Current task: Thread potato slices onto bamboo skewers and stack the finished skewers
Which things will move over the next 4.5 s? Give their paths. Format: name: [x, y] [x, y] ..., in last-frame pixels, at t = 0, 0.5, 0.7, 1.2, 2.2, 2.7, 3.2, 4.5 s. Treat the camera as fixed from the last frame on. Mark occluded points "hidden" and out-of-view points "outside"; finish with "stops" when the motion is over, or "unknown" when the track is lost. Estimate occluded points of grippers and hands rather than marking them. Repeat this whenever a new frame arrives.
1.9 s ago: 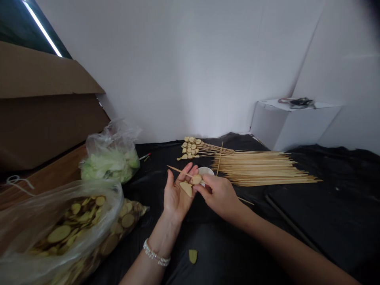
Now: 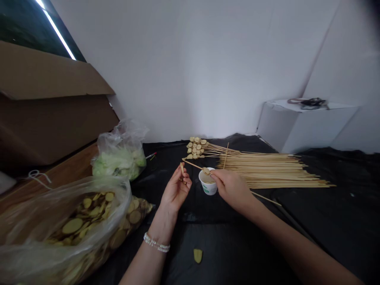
half-moon potato slice: [182, 169] [183, 168] [182, 168] [179, 170] [175, 172] [180, 169] stops

